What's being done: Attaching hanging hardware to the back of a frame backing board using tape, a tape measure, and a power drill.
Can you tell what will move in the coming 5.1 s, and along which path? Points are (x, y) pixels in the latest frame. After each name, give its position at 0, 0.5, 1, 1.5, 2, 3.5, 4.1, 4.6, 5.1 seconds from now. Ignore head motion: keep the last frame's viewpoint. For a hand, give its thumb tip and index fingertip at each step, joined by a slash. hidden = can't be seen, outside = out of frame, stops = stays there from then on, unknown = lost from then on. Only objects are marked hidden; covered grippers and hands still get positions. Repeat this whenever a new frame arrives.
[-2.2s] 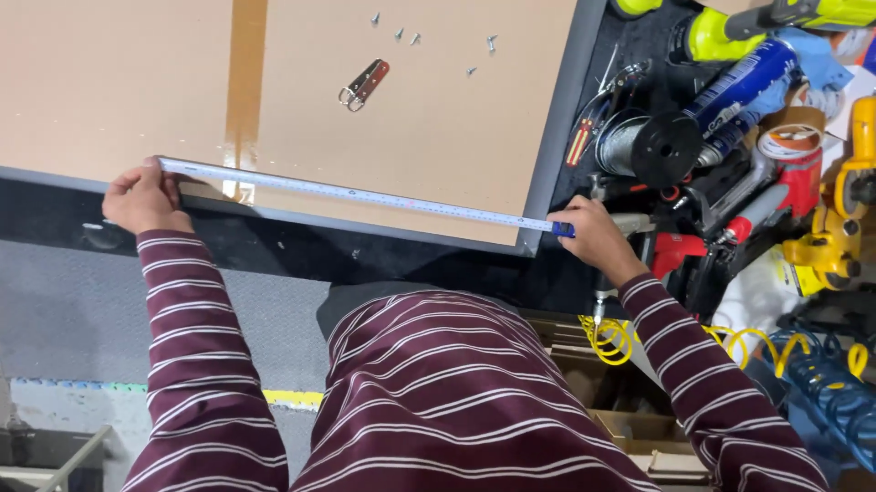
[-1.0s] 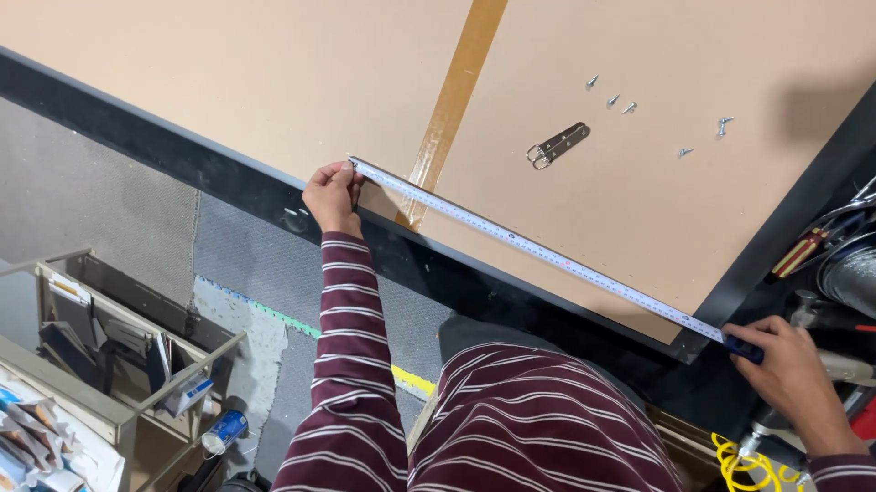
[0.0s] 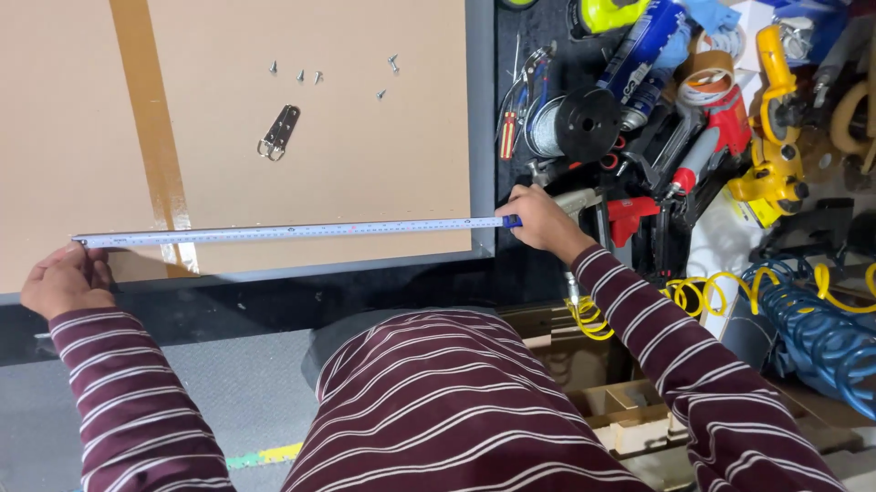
blue tape measure: (512, 221) (478, 271) (419, 214) stops
metal D-ring strap hanger: (278, 131) (278, 131) (278, 131) (278, 131) (295, 141) (36, 237) (12, 249) stops
left hand: (77, 244)/(73, 248) (430, 263)/(436, 255) (271, 191)/(255, 171) (104, 102)/(85, 85) outside (40, 280)/(63, 259) (20, 260)/outside (19, 252)/(2, 242) (15, 248)/outside
right hand: (516, 225)/(496, 229) (466, 286)/(456, 251) (408, 215)/(408, 196) outside (306, 131)/(327, 136) (51, 241)/(40, 227) (27, 256)/(6, 237) stops

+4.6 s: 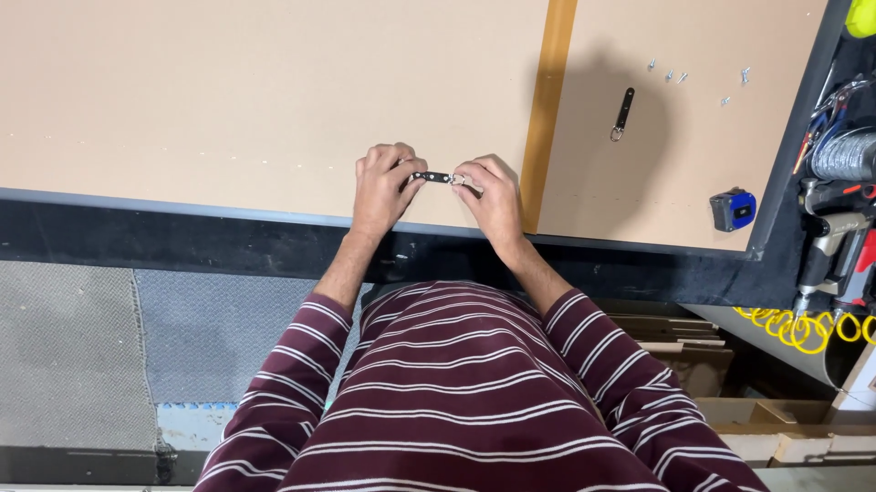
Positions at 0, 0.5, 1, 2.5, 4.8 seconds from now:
left hand: (425, 184)/(424, 173) (422, 180)/(421, 170) (328, 229)/(338, 227) (387, 208)/(415, 194) (378, 232)/(403, 228)

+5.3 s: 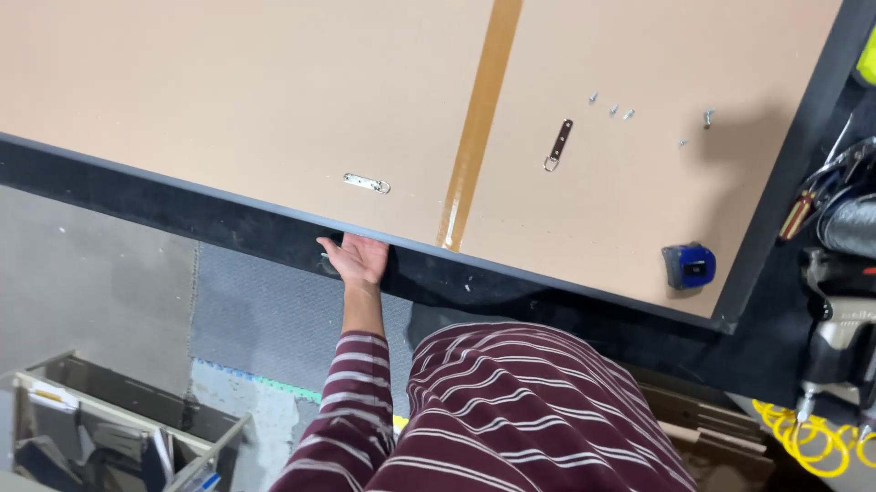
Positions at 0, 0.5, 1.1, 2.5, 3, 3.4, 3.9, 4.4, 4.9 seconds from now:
lime green cordless impact driver: (868, 57) (868, 57) (868, 57) outside (535, 301) (352, 287) (325, 264) (279, 181) (270, 171)
small silver screw: (593, 98) (593, 98) (593, 98) (592, 69) (398, 158) (224, 165) (253, 158) (273, 170) (270, 167)
left hand: (323, 234)/(354, 202) (337, 213)/(367, 191) (436, 244)/(447, 247) (579, 91)/(576, 91) (406, 155)/(411, 135) (243, 171)/(246, 159) (269, 169)/(276, 155) (345, 179)/(368, 178) (363, 185)/(377, 179)

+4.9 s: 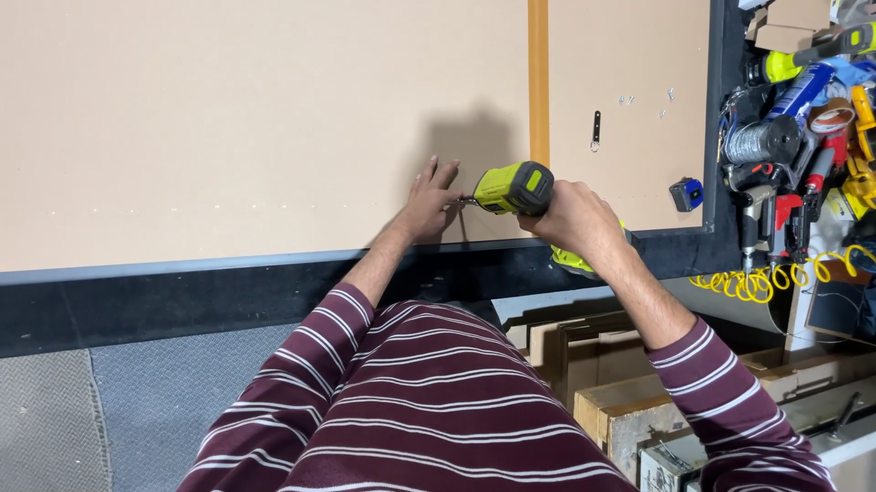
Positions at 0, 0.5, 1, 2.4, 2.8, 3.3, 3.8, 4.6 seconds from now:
left hand: (464, 207)/(469, 199) (451, 204)/(452, 192) stops

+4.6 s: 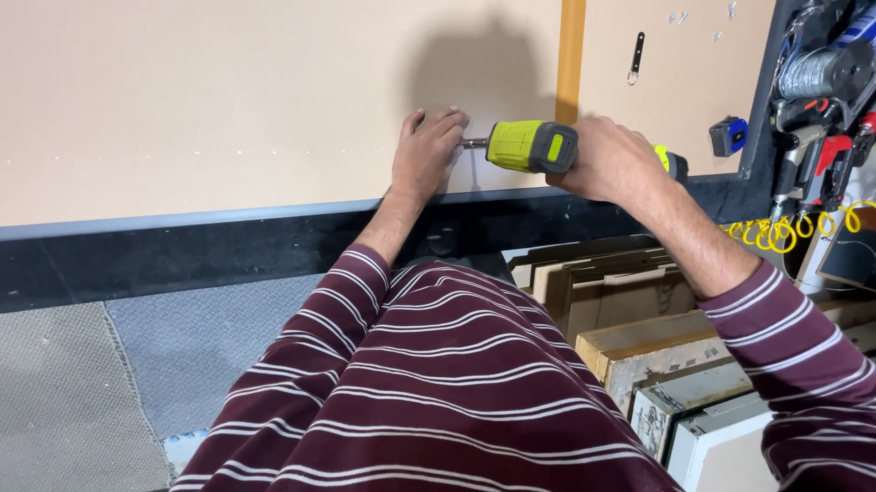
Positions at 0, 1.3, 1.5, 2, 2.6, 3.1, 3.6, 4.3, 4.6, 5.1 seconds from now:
lime green cordless impact driver: (538, 149) (650, 75) (788, 144) (848, 223) (777, 181) (701, 211) (612, 245) (616, 234) (613, 196) (567, 153)
small silver screw: (672, 18) hidden hidden outside (759, 38) (651, 122) (510, 179) (500, 157) (490, 134) (491, 151)
left hand: (461, 145)/(462, 139) (469, 149)/(471, 134) (514, 128)/(520, 116) (658, 13)/outside (680, 50)/(683, 38) (591, 112)/(594, 107) (482, 153)/(491, 145) (484, 143)/(492, 135) (483, 136)/(492, 125) (485, 152)/(492, 143)
right hand: (555, 179)/(564, 166) (670, 119)/(688, 82) (743, 172)/(769, 120) (813, 218)/(823, 212) (786, 186)/(772, 167) (654, 224)/(671, 207) (564, 262)/(586, 227) (556, 256)/(581, 239) (569, 221)/(591, 219) (553, 192)/(584, 163)

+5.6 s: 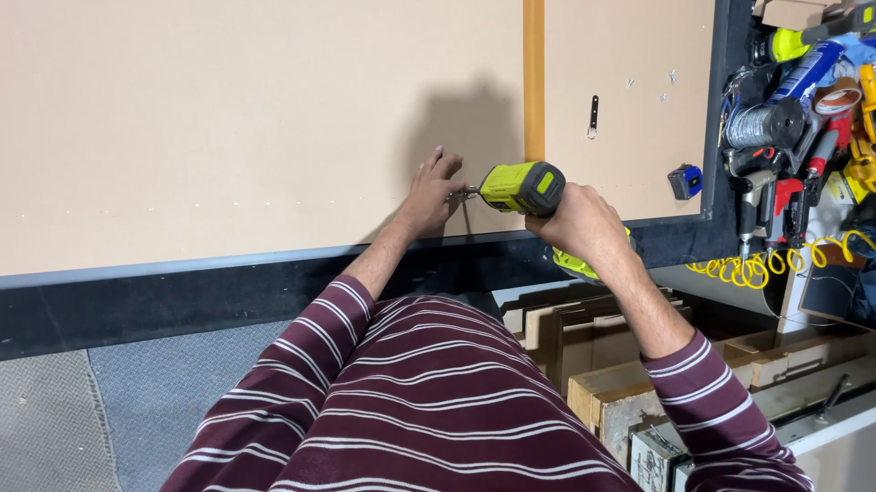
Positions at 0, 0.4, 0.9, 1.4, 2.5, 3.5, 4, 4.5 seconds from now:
lime green cordless impact driver: (528, 194) (526, 195) (523, 194) (511, 202) (512, 187) (758, 294) (734, 279) (664, 250)
small silver screw: (630, 83) (630, 83) (630, 83) (630, 83) (630, 83) (630, 83) (628, 71) (602, 186)
left hand: (464, 199)/(470, 191) (465, 196)/(469, 189) (448, 196)/(451, 193) (447, 194)/(452, 193) (451, 191)/(450, 193) (600, 123)/(594, 116) (604, 86)/(616, 76) (590, 189)/(592, 180)
right hand: (523, 226)/(549, 203) (518, 227)/(542, 203) (518, 224)/(538, 204) (514, 228)/(531, 213) (517, 222)/(538, 205) (737, 281)/(752, 275) (715, 272)/(710, 264) (649, 265)/(646, 246)

